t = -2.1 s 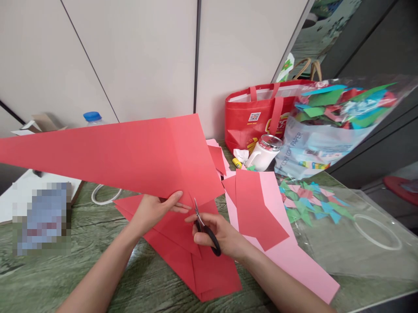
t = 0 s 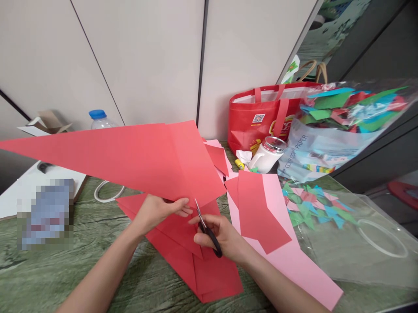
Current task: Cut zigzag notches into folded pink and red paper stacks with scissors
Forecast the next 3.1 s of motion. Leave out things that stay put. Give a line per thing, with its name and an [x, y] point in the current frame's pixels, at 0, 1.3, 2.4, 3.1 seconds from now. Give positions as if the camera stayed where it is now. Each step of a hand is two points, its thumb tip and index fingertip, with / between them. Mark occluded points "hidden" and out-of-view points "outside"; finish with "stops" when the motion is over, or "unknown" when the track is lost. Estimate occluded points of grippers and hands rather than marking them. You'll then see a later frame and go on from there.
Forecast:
folded triangular red paper: [142, 160] [147, 163] [155, 168] [155, 168]
left hand: [191, 199]/[189, 199] [193, 206]/[193, 208] [196, 210]/[196, 215] [196, 212]/[195, 218]
right hand: [193, 241]/[190, 227] [191, 244]/[192, 230] [191, 242]/[197, 230] [191, 238]/[199, 232]

